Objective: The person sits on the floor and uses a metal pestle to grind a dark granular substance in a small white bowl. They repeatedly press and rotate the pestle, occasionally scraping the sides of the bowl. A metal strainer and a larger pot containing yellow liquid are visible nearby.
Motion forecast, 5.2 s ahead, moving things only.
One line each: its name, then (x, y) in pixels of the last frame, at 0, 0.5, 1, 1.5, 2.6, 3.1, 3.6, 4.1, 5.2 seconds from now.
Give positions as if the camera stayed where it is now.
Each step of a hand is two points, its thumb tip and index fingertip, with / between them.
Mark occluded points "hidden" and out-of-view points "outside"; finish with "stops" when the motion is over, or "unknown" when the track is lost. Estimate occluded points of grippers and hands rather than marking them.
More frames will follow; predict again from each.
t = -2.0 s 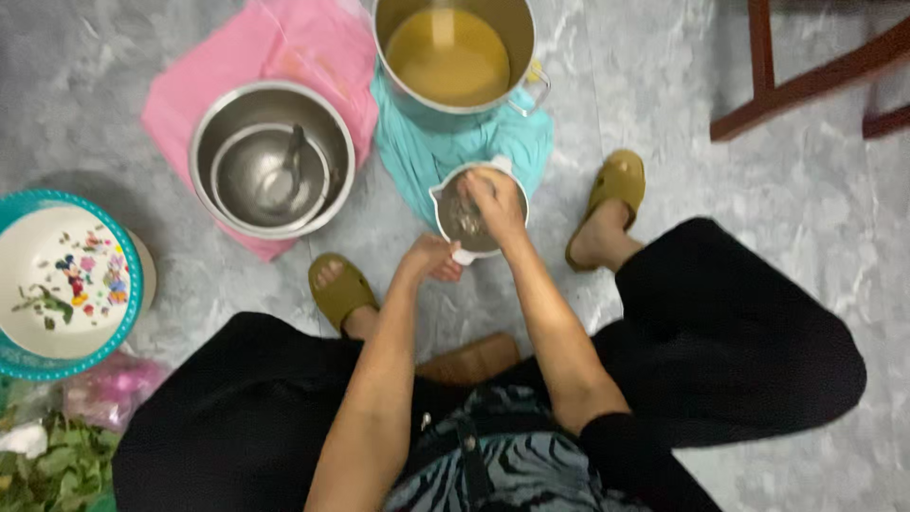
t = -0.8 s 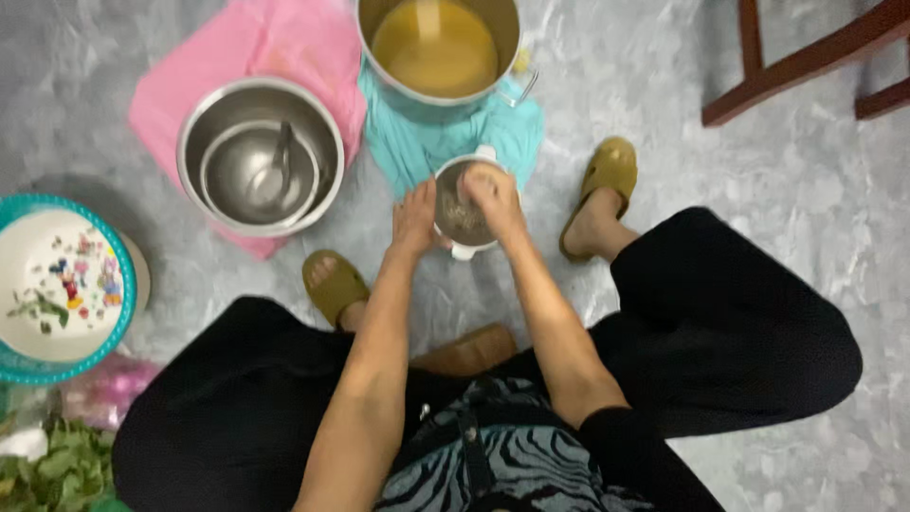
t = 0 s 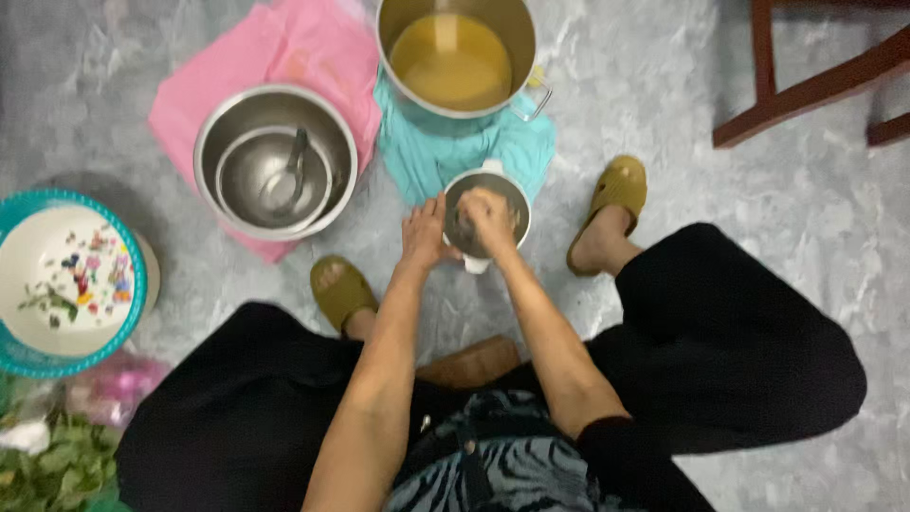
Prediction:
left hand: (456, 259)/(441, 191) (458, 259)/(442, 192) (459, 260)/(440, 192) (458, 261)/(441, 194) (462, 261)/(444, 195) (462, 262)/(443, 195) (469, 260)/(441, 210) (471, 266)/(440, 210) (482, 264)/(439, 207)
right hand: (466, 197)/(461, 206) (466, 198)/(464, 212) (474, 193)/(469, 205) (469, 197)/(468, 212) (473, 194)/(470, 207) (467, 192)/(465, 201) (482, 190)/(480, 200) (473, 195)/(472, 210) (477, 196)/(477, 207)

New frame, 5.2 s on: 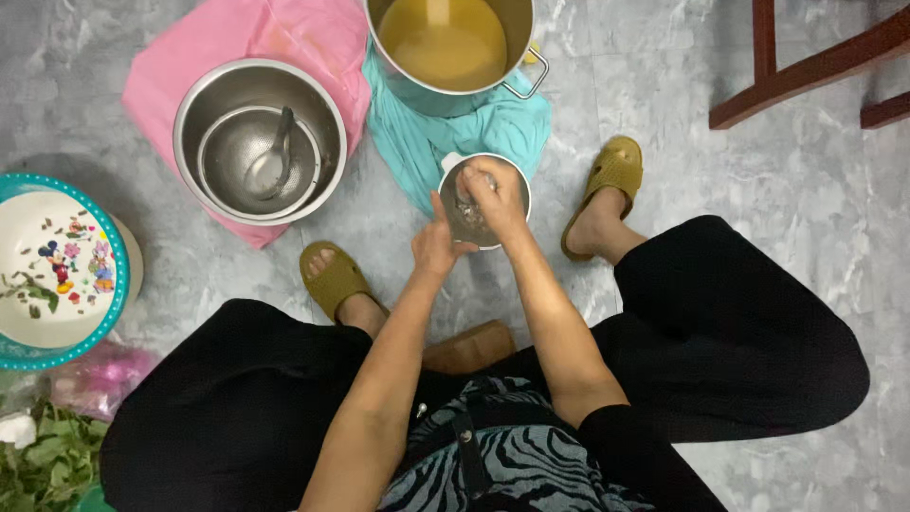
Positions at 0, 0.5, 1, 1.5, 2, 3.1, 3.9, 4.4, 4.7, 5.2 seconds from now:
metal pestle: (468, 193) (470, 194) (470, 192) (471, 197) (476, 211) (470, 200) (473, 207) (475, 200) (472, 205) (473, 212)
left hand: (474, 254)/(429, 196) (455, 226)/(440, 193) (464, 241)/(446, 201) (469, 240)/(455, 218) (460, 254)/(425, 181) (466, 254)/(430, 182) (466, 261)/(435, 187) (466, 260)/(436, 183) (471, 259)/(437, 183) (459, 257)/(442, 182)

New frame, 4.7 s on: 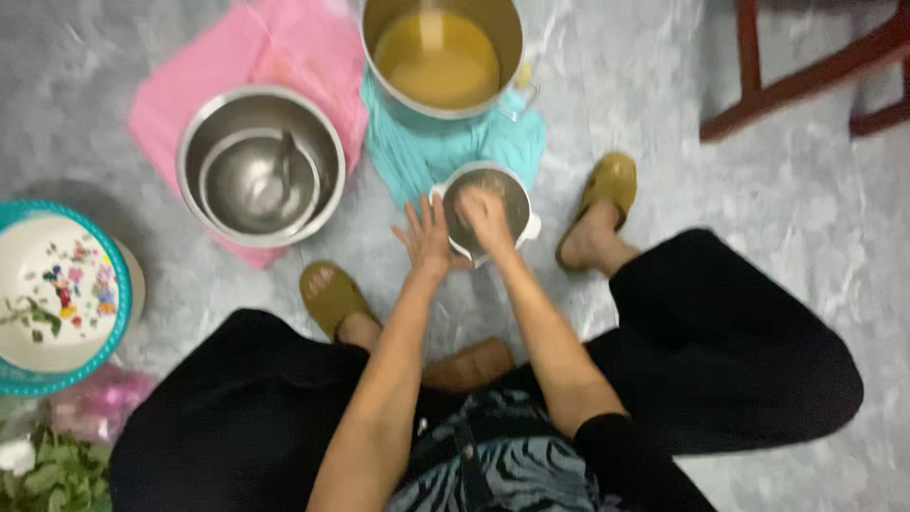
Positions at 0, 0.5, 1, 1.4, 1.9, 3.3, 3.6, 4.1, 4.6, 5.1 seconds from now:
left hand: (469, 264)/(433, 190) (458, 263)/(439, 188) (458, 254)/(439, 207) (457, 254)/(438, 212) (458, 254)/(438, 200) (458, 249)/(439, 199) (457, 248)/(439, 200) (457, 246)/(444, 223) (460, 245)/(445, 232) (466, 256)/(435, 194)
right hand: (467, 187)/(466, 199) (464, 194)/(461, 206) (475, 188)/(469, 201) (465, 202)/(464, 208) (467, 194)/(467, 207) (463, 196)/(463, 203) (458, 202)/(458, 208) (468, 187)/(466, 199) (483, 179)/(480, 196) (498, 183)/(491, 201)

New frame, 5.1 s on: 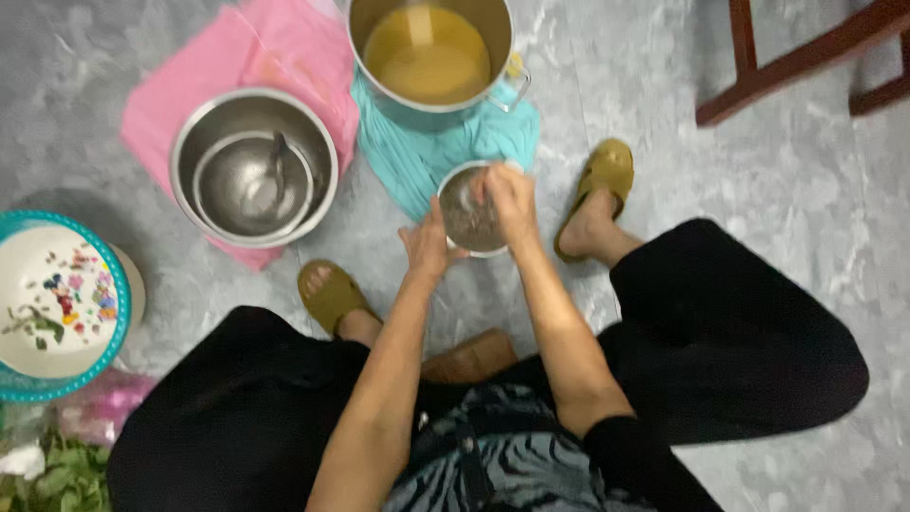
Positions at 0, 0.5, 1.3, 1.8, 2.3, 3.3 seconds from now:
metal pestle: (476, 195) (477, 188) (476, 208) (472, 205) (478, 206) (500, 210)
right hand: (492, 178)/(486, 197) (489, 181)/(485, 201) (471, 191)/(468, 206) (472, 195)/(470, 210) (490, 187)/(483, 206) (522, 183)/(511, 206)

